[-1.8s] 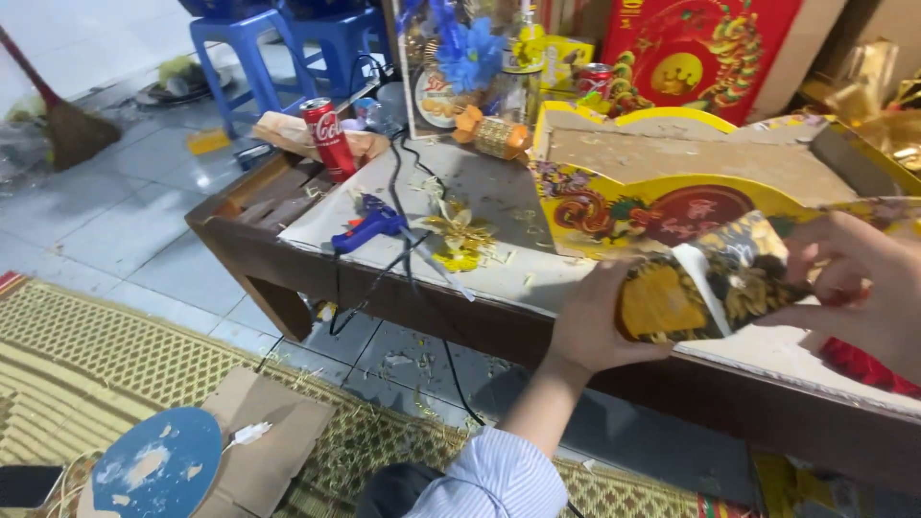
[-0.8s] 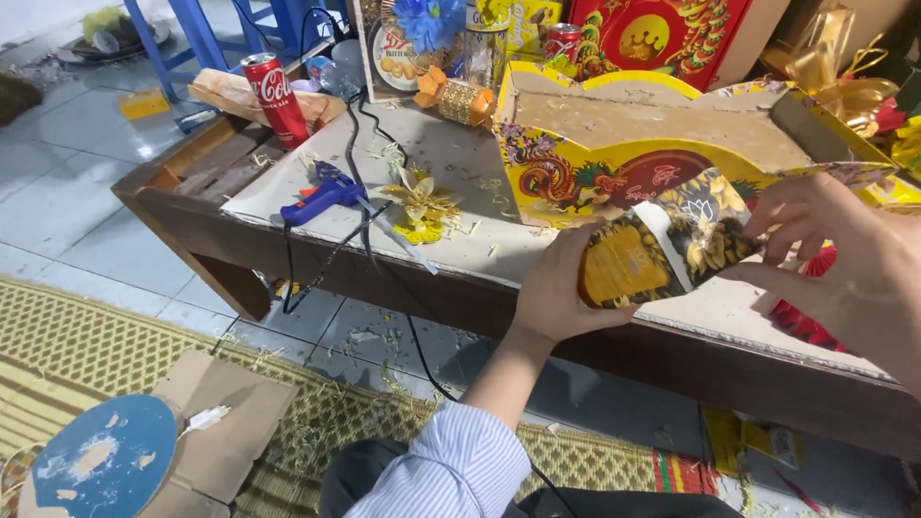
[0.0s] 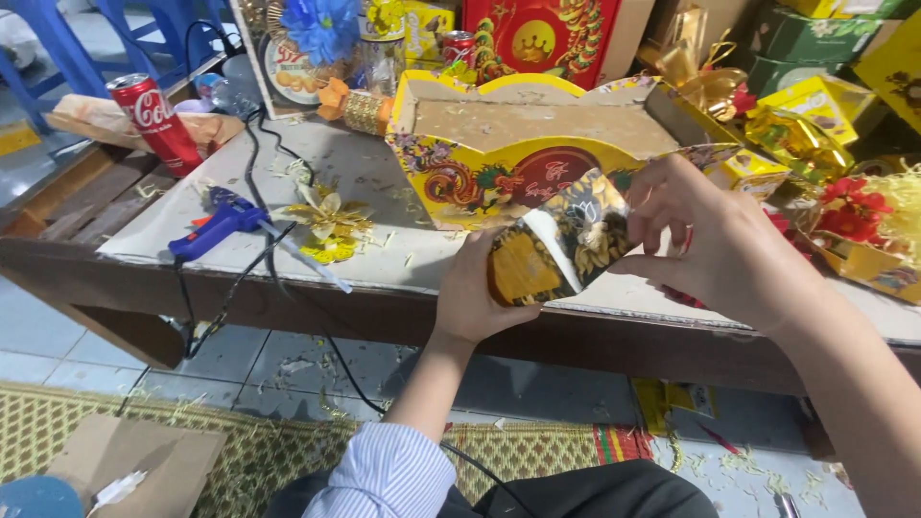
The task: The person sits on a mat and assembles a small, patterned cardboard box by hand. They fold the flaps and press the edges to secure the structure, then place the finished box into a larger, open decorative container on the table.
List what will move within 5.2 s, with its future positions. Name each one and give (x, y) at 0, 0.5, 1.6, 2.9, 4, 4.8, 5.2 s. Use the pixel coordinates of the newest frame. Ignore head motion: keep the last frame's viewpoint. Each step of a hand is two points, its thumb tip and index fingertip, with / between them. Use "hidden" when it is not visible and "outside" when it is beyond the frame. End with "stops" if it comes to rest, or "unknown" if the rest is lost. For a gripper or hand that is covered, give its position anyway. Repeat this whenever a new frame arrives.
right hand: (631, 276)/(634, 202) (636, 276)/(639, 206) (630, 265)/(620, 217) (624, 279)/(617, 224) (611, 264)/(616, 223) (617, 266)/(609, 219) (617, 273)/(617, 231)

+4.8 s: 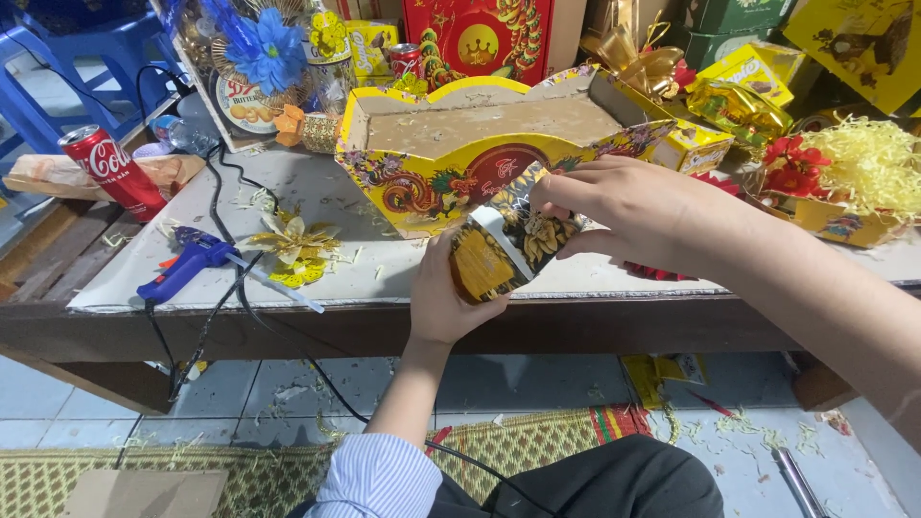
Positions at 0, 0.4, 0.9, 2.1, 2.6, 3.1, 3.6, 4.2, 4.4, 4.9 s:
right hand: (567, 251)/(553, 207) (567, 258)/(562, 218) (573, 243)/(563, 197) (570, 242)/(566, 214) (583, 228)/(575, 198) (573, 218)/(576, 209) (574, 221)/(595, 210) (576, 220)/(587, 208) (578, 221)/(581, 204) (582, 210)/(592, 191)

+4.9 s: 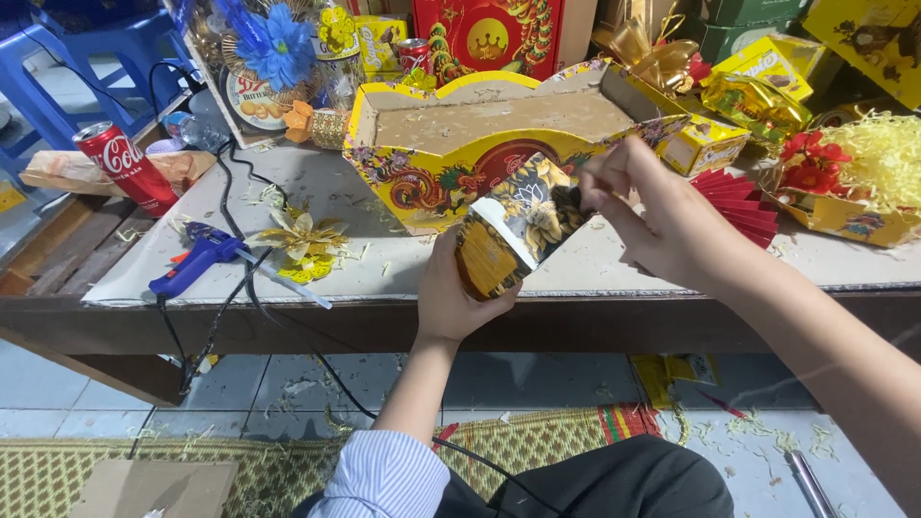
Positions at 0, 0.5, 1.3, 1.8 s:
right hand: (594, 207)/(604, 187) (627, 208)/(640, 181) (580, 249)/(568, 198) (584, 237)/(580, 196)

